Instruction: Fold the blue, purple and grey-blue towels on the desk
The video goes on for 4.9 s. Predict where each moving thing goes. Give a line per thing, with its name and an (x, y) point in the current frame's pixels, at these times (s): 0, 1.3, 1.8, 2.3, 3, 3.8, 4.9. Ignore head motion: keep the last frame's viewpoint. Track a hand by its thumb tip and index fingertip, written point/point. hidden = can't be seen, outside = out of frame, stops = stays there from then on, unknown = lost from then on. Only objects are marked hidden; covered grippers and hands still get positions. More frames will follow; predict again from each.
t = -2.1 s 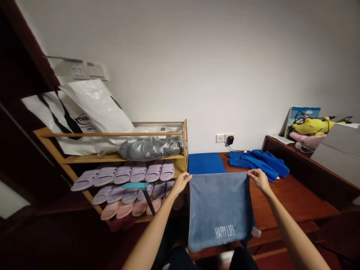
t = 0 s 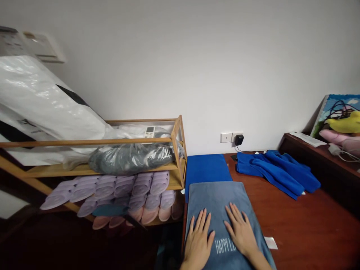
grey-blue HAPPY LIFE towel: (222, 227) (221, 227) (224, 236) (230, 259) (237, 264) outside (222, 214)
folded blue towel: (207, 170) (207, 170) (212, 184) (218, 203) (219, 212) hidden hidden
left hand: (211, 233)/(212, 215) (206, 208)/(202, 193) (208, 233)/(206, 214) (204, 255)/(205, 238) (196, 251)/(191, 242) (176, 221)/(174, 216) (197, 174)/(195, 172)
right hand: (227, 225)/(227, 208) (228, 204)/(229, 192) (238, 231)/(239, 213) unknown

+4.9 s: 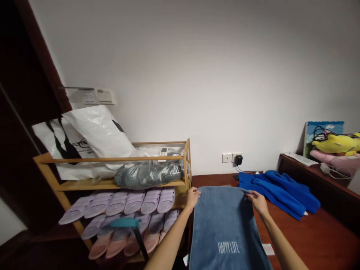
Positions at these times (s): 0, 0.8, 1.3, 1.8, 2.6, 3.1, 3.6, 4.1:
grey-blue HAPPY LIFE towel: (226, 229) (225, 230) (225, 231) (226, 232) (222, 229) (225, 229) (222, 223) (219, 210)
left hand: (203, 189)/(201, 187) (218, 254)/(222, 234) unknown
right hand: (248, 193)/(246, 191) (226, 251)/(222, 235) unknown

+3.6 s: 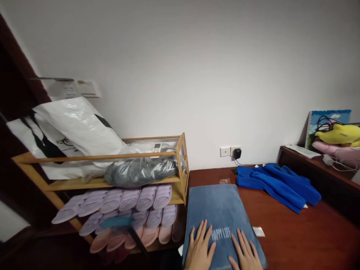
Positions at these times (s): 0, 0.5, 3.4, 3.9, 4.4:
grey-blue HAPPY LIFE towel: (218, 221) (215, 208) (212, 192) stops
blue towel: (258, 180) (258, 180) (259, 242) (235, 248) (230, 256)
blue towel: (281, 190) (281, 190) (306, 240) (301, 213) (301, 213)
left hand: (212, 242)/(214, 226) (212, 250)/(212, 229) unknown

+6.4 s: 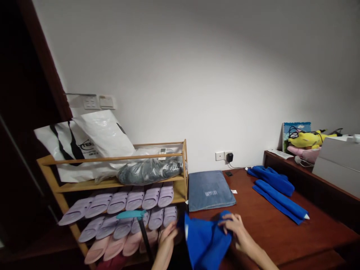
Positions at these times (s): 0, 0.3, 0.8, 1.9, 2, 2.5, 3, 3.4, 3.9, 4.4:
blue towel: (207, 241) (215, 250) (219, 248) (236, 248) (239, 249) (240, 245) (241, 245) (244, 245) (242, 239) (243, 234)
left hand: (180, 227)/(178, 223) outside (212, 250)/(212, 232) (203, 241)/(201, 226) (203, 241)/(201, 227) (203, 241)/(200, 226) (202, 241)/(200, 227) (202, 243)/(200, 228) (193, 254)/(192, 237) (193, 246)/(196, 230)
right hand: (230, 237)/(223, 236) (241, 246)/(233, 247) (212, 247)/(213, 235) (261, 240)/(259, 227) (273, 238)/(269, 227) (240, 237)/(239, 223) (264, 240)/(266, 227) (298, 237)/(298, 231) (263, 230)/(264, 218) (279, 218)/(283, 214)

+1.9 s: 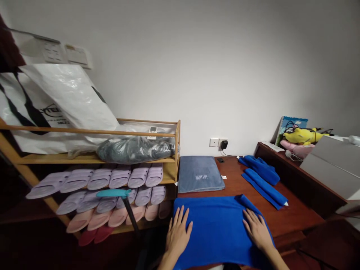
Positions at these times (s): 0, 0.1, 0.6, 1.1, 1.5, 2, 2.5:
blue towel: (220, 229) (223, 229) (225, 227) (226, 226) (228, 226) (227, 221) (228, 216)
left hand: (190, 222)/(188, 209) (190, 222)/(188, 209) (189, 222)/(188, 208) (189, 222)/(187, 209) (189, 224)/(187, 210) (179, 233)/(179, 217) (179, 225)/(183, 211)
right hand: (244, 223)/(243, 211) (255, 221)/(252, 211) (226, 220)/(226, 207) (246, 222)/(249, 211) (276, 221)/(277, 216) (247, 214)/(249, 204) (262, 204)/(265, 200)

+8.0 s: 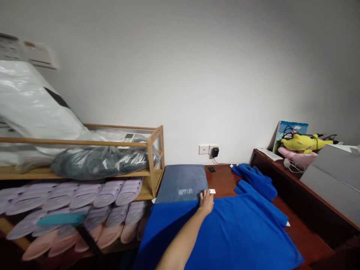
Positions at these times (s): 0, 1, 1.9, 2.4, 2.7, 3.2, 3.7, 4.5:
blue towel: (219, 232) (229, 269) outside outside outside (185, 253) (188, 224) (186, 219)
left hand: (217, 201)/(215, 196) (202, 208)/(206, 204) (115, 249)/(126, 236) outside (138, 219)/(135, 226) (159, 198)/(159, 199) (164, 191)/(158, 198) (170, 234)/(175, 214)

